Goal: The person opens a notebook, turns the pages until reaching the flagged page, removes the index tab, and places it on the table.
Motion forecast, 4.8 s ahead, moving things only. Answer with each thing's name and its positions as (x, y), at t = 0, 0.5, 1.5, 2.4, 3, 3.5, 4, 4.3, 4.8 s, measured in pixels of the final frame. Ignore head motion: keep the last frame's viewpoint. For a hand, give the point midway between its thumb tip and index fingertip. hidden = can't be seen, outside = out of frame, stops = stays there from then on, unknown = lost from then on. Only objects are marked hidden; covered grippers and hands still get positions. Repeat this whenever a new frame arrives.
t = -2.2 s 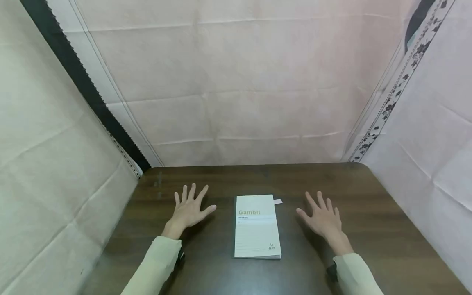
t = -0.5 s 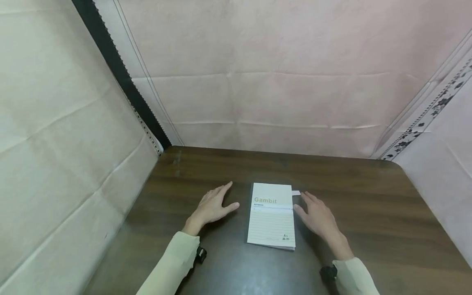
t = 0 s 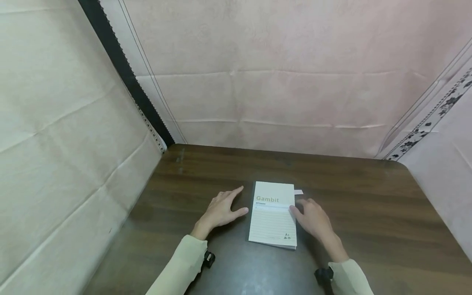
white Gambit notebook: (273, 214) (273, 214) (272, 212) (268, 214) (266, 215) (260, 213) (254, 212) (253, 213) (250, 212)
left hand: (243, 198) (246, 204) (249, 203) (245, 206) (248, 210) (242, 216) (236, 204) (225, 188) (218, 191)
right hand: (292, 205) (292, 204) (285, 200) (266, 202) (255, 205) (250, 209) (246, 213) (246, 214) (247, 218)

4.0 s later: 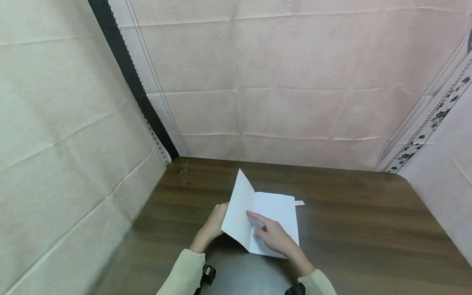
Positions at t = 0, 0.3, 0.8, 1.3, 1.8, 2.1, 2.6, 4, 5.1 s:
left hand: (238, 212) (228, 196) (221, 199) (216, 203) (215, 209) (215, 211) (215, 213) (219, 212) (226, 225)
right hand: (249, 221) (248, 222) (249, 226) (263, 224) (277, 225) (283, 221) (284, 219) (281, 209) (255, 209)

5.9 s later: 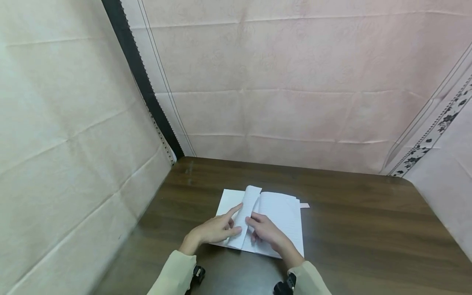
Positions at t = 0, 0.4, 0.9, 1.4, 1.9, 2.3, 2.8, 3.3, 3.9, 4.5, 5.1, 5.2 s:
left hand: (240, 217) (242, 219) (237, 217) (230, 214) (221, 214) (225, 222) stops
right hand: (243, 219) (239, 215) (244, 220) (264, 219) (282, 220) (291, 224) (294, 227) (296, 227) (297, 225) (295, 228) (298, 223) (299, 220)

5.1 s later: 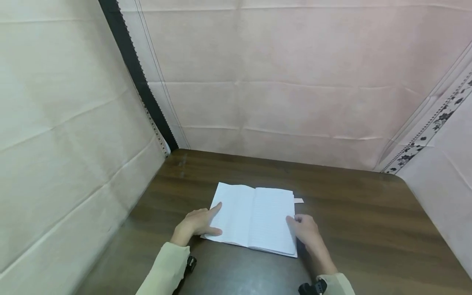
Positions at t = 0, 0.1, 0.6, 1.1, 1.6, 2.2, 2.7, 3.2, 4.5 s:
left hand: (220, 218) (221, 219) (225, 219) (219, 219) (217, 220) (216, 221) (215, 208) (217, 214) (221, 217)
right hand: (289, 218) (290, 216) (291, 208) (272, 205) (250, 210) (233, 209) (233, 220) (242, 219) (293, 214)

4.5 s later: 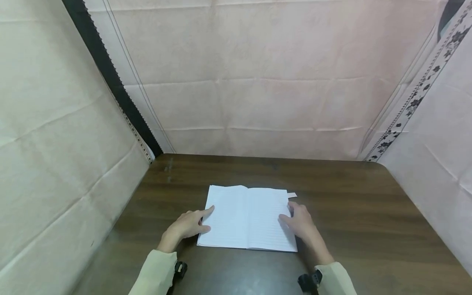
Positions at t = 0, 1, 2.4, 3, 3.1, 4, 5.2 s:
right hand: (283, 209) (287, 216) (284, 210) (280, 199) (279, 198) (256, 202) (225, 215)

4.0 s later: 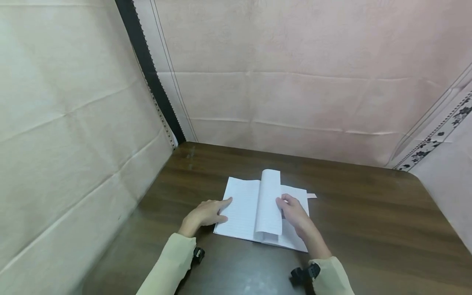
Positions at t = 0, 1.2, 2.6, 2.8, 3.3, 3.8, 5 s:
right hand: (275, 200) (243, 208) (274, 209) (287, 209) (303, 215) (304, 218) (296, 197)

